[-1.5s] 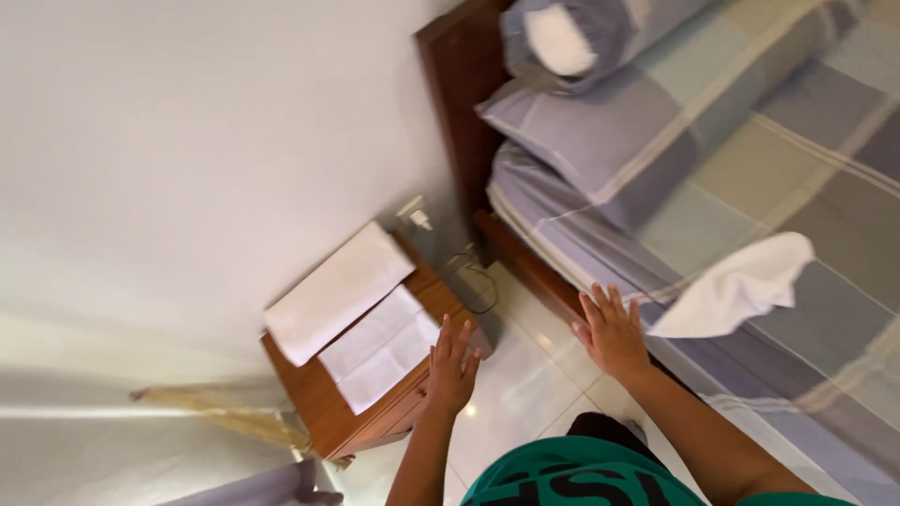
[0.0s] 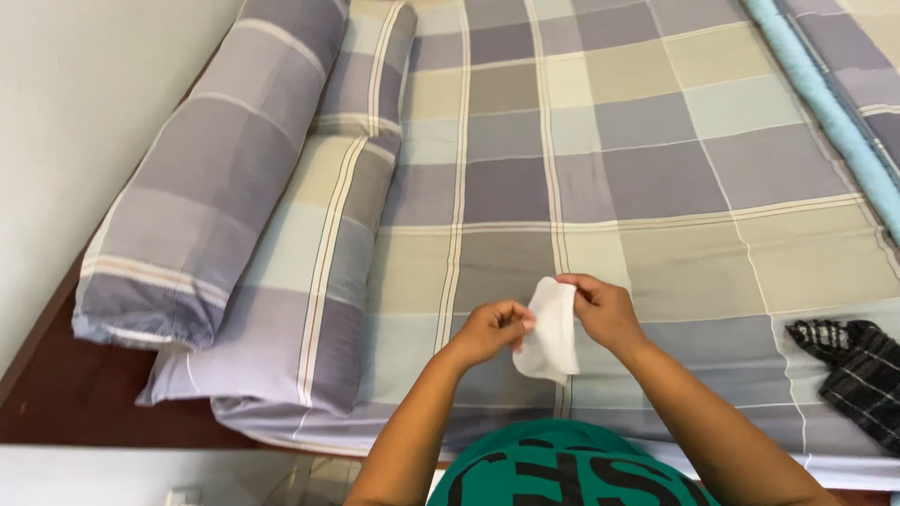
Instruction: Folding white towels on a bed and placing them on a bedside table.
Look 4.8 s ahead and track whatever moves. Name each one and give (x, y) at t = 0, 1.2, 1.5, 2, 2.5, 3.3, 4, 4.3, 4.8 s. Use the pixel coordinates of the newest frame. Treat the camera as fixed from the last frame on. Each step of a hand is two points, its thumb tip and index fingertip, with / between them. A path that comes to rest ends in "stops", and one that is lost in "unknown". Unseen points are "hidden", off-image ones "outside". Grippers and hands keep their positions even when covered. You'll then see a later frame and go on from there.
small white towel with label: (548, 332) (584, 202) (569, 241) (559, 226) (553, 246) (562, 278) (531, 260) (543, 279) (531, 178)
left hand: (527, 320)/(529, 316) (490, 207)/(491, 203) (481, 219)/(482, 218) (477, 219)/(478, 216) (471, 228)/(470, 228) (507, 318)/(494, 284) (562, 318)/(559, 289) (535, 275)/(538, 259) (467, 214)/(475, 197)
right hand: (568, 295)/(554, 282) (682, 194)/(681, 188) (669, 203)/(666, 198) (655, 209)/(652, 204) (655, 209)/(650, 207) (617, 323)/(635, 285) (556, 311)/(547, 297) (577, 286)/(571, 271) (646, 190)/(636, 182)

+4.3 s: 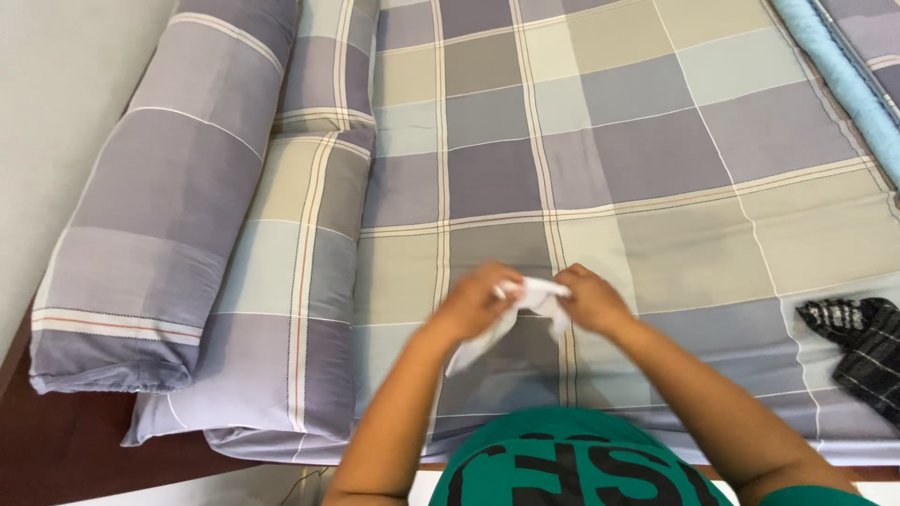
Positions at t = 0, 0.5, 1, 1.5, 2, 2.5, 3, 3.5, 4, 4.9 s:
small white towel with label: (523, 302) (504, 200) (541, 276) (542, 275) (542, 278) (533, 274) (527, 287) (527, 287) (540, 290) (536, 299)
left hand: (515, 299)/(518, 281) (437, 233)/(443, 215) (481, 333)/(483, 328) (484, 291)/(479, 292) (486, 294)/(480, 297) (496, 303)/(487, 281) (485, 318)/(477, 287) (469, 293)/(457, 266) (485, 266)/(482, 249) (474, 327)/(480, 320)
right hand: (560, 298)/(554, 281) (633, 205)/(622, 196) (623, 342)/(615, 331) (612, 284)/(623, 284) (613, 288)/(623, 293) (560, 308)/(561, 281) (584, 317)/(601, 277) (581, 306)/(584, 273) (595, 262)/(580, 248) (614, 318)/(599, 306)

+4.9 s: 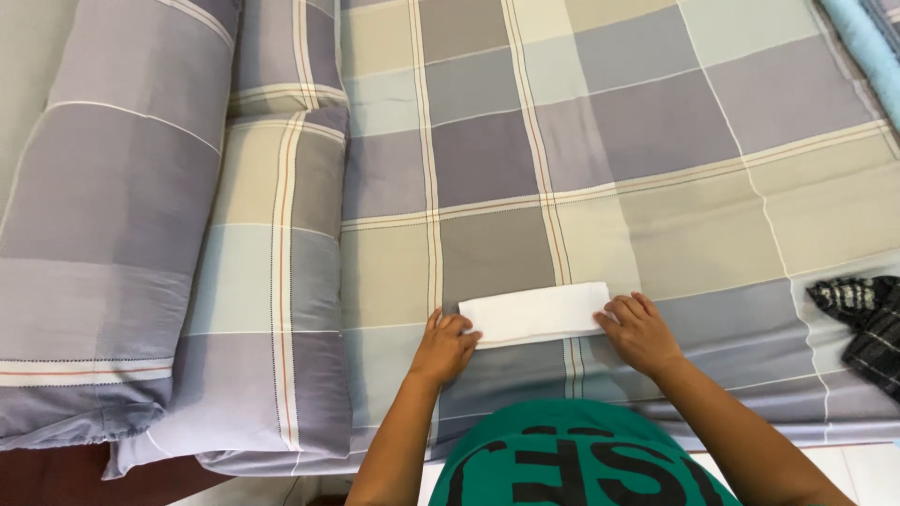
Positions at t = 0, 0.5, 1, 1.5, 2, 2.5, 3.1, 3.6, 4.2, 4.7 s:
small white towel with label: (536, 313) (537, 335) (537, 335) (537, 335) (537, 324) (530, 344) (535, 349) (524, 341) (461, 493) outside
left hand: (472, 343)/(479, 335) (507, 341)/(507, 308) (490, 373)/(474, 326) (476, 375)/(485, 339) (465, 334)/(471, 319) (503, 376)/(499, 340) (483, 361)/(461, 326) (468, 354)/(465, 346) outside outside
right hand: (614, 326)/(599, 315) (521, 345)/(517, 316) (569, 344)/(579, 298) (601, 355)/(589, 318) (605, 310)/(602, 289) (537, 369)/(532, 330) (577, 346)/(572, 314) (580, 344)/(583, 327) (514, 441)/(504, 429) outside

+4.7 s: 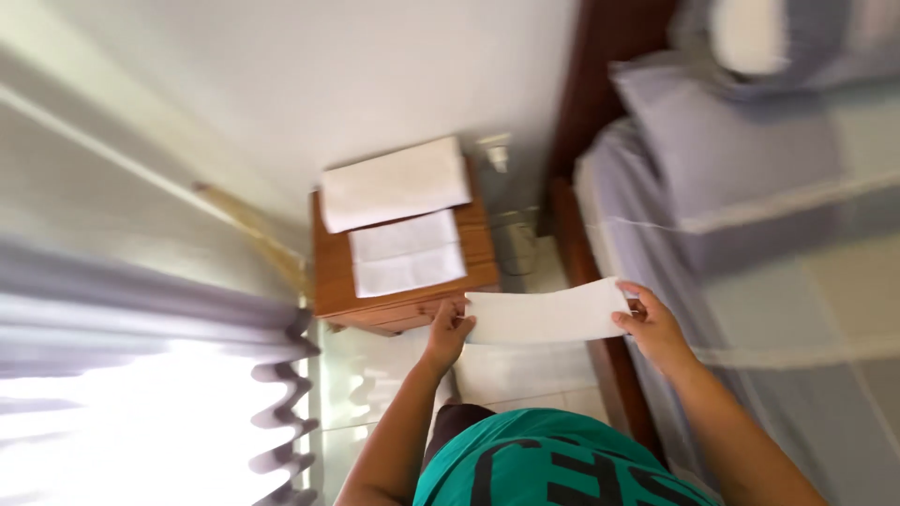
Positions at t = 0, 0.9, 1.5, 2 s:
small white towel with label: (546, 315) (421, 268) (410, 279) hidden
left hand: (472, 319)/(466, 304) (378, 290)/(381, 277) (389, 300)/(392, 278) (546, 368)/(564, 368)
right hand: (614, 317)/(620, 284) (471, 260)/(464, 255) (475, 287)/(479, 263) (625, 385)/(650, 367)

